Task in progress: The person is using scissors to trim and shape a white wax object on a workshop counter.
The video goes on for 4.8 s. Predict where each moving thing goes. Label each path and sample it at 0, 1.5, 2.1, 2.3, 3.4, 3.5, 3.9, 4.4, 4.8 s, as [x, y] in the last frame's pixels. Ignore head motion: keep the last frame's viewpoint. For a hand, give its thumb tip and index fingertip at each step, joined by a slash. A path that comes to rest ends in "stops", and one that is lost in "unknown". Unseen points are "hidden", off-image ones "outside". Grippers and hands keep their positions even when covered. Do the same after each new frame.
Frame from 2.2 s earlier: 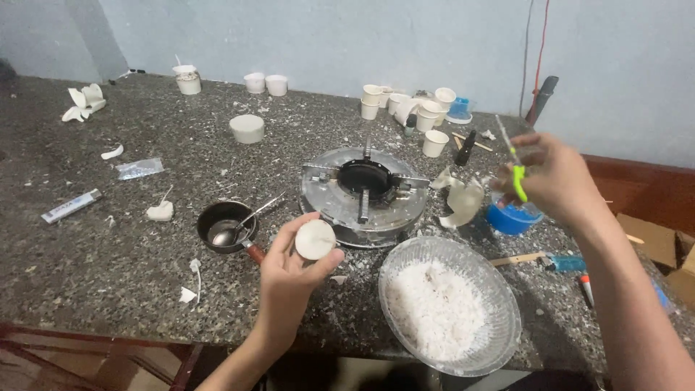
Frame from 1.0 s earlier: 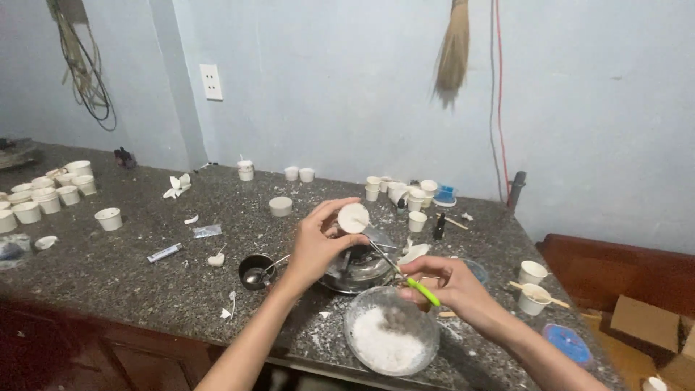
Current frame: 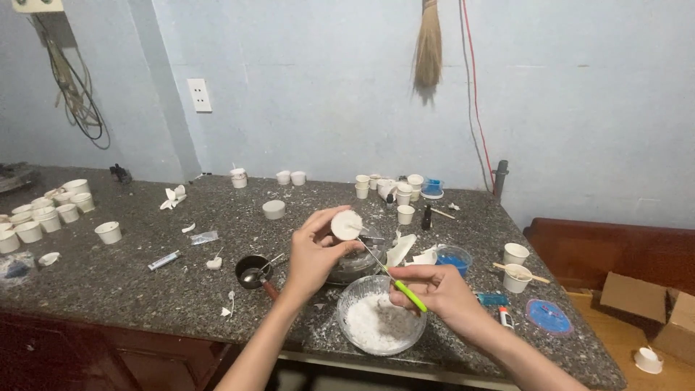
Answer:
round white wax candle: [346, 225] [331, 238] [352, 223] [364, 223] [364, 225] [364, 234] [366, 261] [352, 270] [361, 269]
green-handled scissors: [392, 278] [394, 284] [420, 266] [414, 263] [392, 253] [392, 259] [399, 284] [387, 299] [388, 297]
left hand: [362, 246]/[348, 208] [346, 254]/[328, 222] [370, 248]/[351, 207] [382, 250]/[364, 207] [377, 242]/[364, 209] [378, 250]/[365, 219] [378, 278]/[366, 246] [347, 272]/[362, 260] [348, 267]/[367, 250]
right hand: [392, 298]/[388, 272] [389, 307]/[392, 284] [414, 285]/[416, 261] [406, 279]/[408, 258] [384, 269]/[390, 248] [383, 275]/[390, 252] [392, 305]/[396, 277] [378, 324]/[384, 300] [380, 324]/[386, 295]

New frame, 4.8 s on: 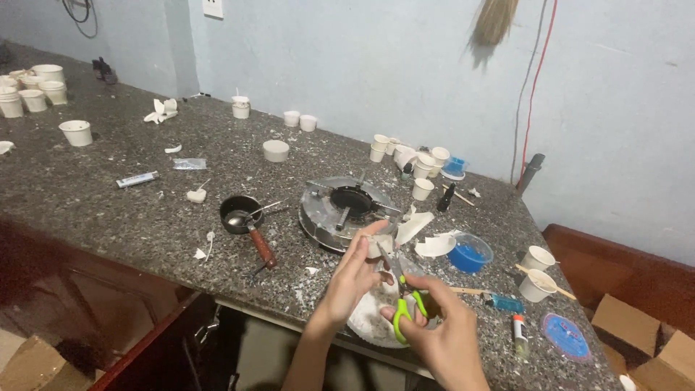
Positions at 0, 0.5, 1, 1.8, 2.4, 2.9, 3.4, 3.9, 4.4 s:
left hand: [364, 240]/[389, 223] [381, 247]/[389, 236] [378, 244]/[373, 212] [391, 257]/[393, 231] [387, 253]/[388, 230] [359, 236]/[380, 220] [391, 260]/[384, 221] [392, 255]/[392, 234] [388, 248]/[386, 226]
right hand: [386, 316]/[400, 283] [402, 323]/[403, 284] [407, 323]/[407, 277] [400, 322]/[405, 276] [406, 320]/[406, 278] [408, 317]/[406, 275] [403, 314]/[405, 267] [407, 312]/[406, 269] [415, 316]/[410, 269]

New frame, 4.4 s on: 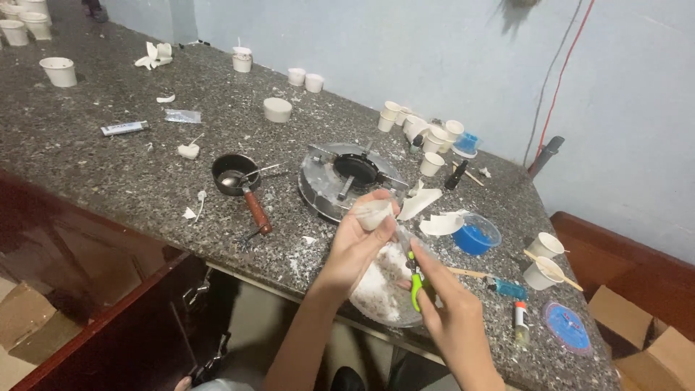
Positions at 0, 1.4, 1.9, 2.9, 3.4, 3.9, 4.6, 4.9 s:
round white wax candle: [374, 215] [385, 218] [387, 218] [389, 219] [384, 213] [387, 222] [375, 213] [387, 217]
green-handled scissors: [413, 263] [417, 266] [421, 277] [424, 266] [427, 268] [417, 264] stops
left hand: [394, 220]/[394, 196] [400, 226]/[402, 204] [401, 221]/[402, 199] [406, 221]/[408, 211] [391, 217]/[389, 204] [409, 229]/[404, 213] [380, 203]/[383, 191] [390, 212]/[397, 194]
right hand: [416, 294]/[415, 245] [417, 293]/[417, 242] [410, 304]/[419, 261] [427, 298]/[424, 250] [415, 297]/[424, 268] [420, 296]/[421, 256] stops

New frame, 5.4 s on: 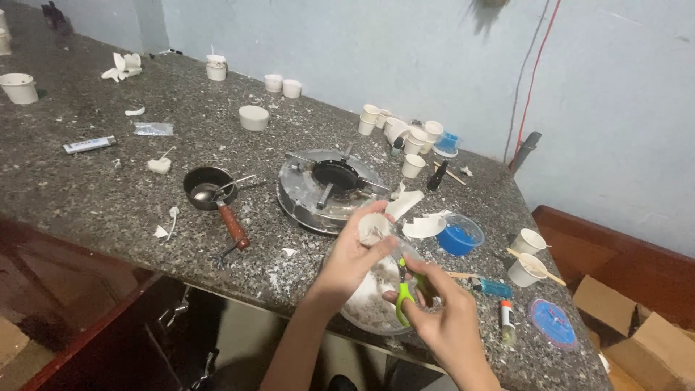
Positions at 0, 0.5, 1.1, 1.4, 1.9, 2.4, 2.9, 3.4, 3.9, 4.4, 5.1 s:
round white wax candle: [374, 228] [376, 233] [380, 239] [376, 237] [374, 249] [379, 249] [377, 250] [380, 253] [386, 258] [384, 257] [378, 256]
green-handled scissors: [403, 269] [409, 272] [415, 275] [412, 284] [405, 289] [415, 289] [428, 285] [414, 278] [417, 279] [416, 284] [410, 284]
left hand: [395, 238]/[391, 204] [392, 249]/[397, 217] [404, 247]/[392, 229] [400, 252]/[395, 220] [398, 257]/[399, 244] [400, 252]/[403, 245] [411, 274]/[400, 240] [411, 281]/[402, 243] [419, 286]/[413, 253] [417, 281]/[418, 247] [414, 275]/[416, 241]
right hand: [404, 299]/[403, 261] [409, 304]/[407, 259] [419, 309]/[415, 267] [401, 314]/[409, 269] [416, 321]/[401, 275] [414, 315]/[412, 268] [411, 312]/[421, 266] [393, 303]/[404, 276] [396, 309]/[402, 269] [396, 307]/[399, 279] [385, 311]/[403, 296]

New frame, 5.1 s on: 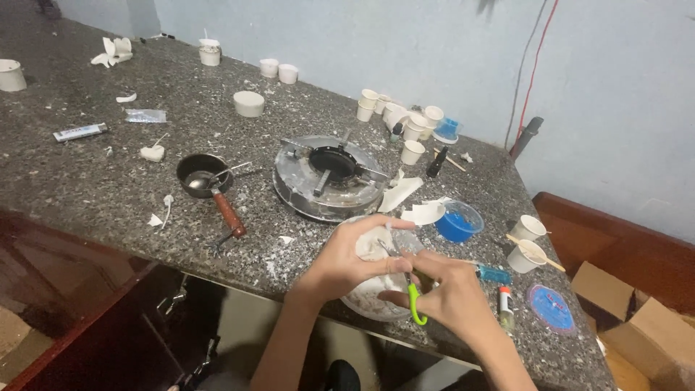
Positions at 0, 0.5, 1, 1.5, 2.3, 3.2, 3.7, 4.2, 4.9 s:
round white wax candle: [375, 244] [383, 254] [375, 241] [368, 229] [381, 226] [372, 227] [375, 227] [376, 237] [380, 236]
green-handled scissors: [407, 272] [414, 273] [437, 258] [423, 268] [419, 269] [412, 268] [421, 268] [414, 271] [420, 273]
left hand: [411, 263]/[414, 229] [414, 277]/[418, 237] [405, 261]/[394, 224] [387, 237]/[381, 217] [385, 232]/[400, 214] [377, 233]/[388, 216] [386, 242]/[394, 208] [391, 252]/[403, 219] [395, 254]/[403, 218]
right hand: [382, 300]/[401, 284] [389, 304]/[391, 270] [411, 276]/[417, 249] [399, 280]/[405, 262] [398, 290]/[409, 256] [387, 303]/[395, 265] [392, 290]/[408, 251] [388, 302]/[399, 258] [394, 295]/[403, 254]

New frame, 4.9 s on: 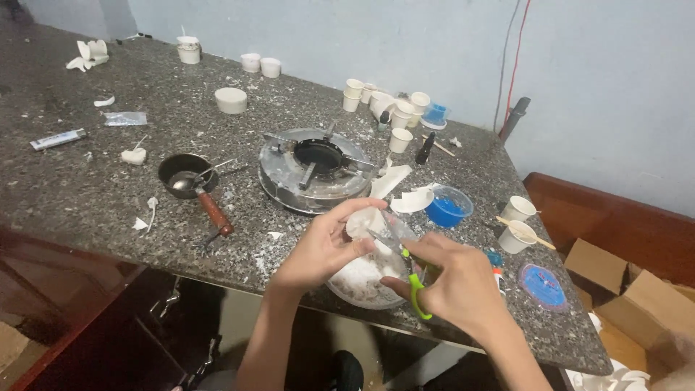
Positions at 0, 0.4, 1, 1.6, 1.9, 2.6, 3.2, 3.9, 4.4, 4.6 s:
round white wax candle: [365, 225] [361, 227] [363, 226] [356, 227] [376, 236] [366, 229] [358, 218] [363, 222] [358, 216] [359, 218]
green-handled scissors: [408, 260] [405, 259] [411, 264] [399, 267] [410, 253] [398, 258] [404, 251] [414, 248] [428, 246] [420, 247]
left hand: [379, 242]/[387, 205] [377, 248]/[386, 210] [376, 249]/[384, 207] [370, 246]/[381, 211] [397, 260]/[405, 227] [383, 248]/[389, 211] [373, 236]/[383, 201] [378, 239]/[384, 204] [372, 241]/[371, 199] [367, 240]/[370, 201]
right hand: [384, 283]/[391, 242] [383, 291]/[388, 258] [385, 288]/[398, 252] [377, 301]/[385, 261] [388, 284]/[398, 249] [379, 288]/[385, 253] [382, 286]/[398, 233] [396, 277]/[403, 244] [407, 271]/[407, 242] [404, 272]/[414, 228]

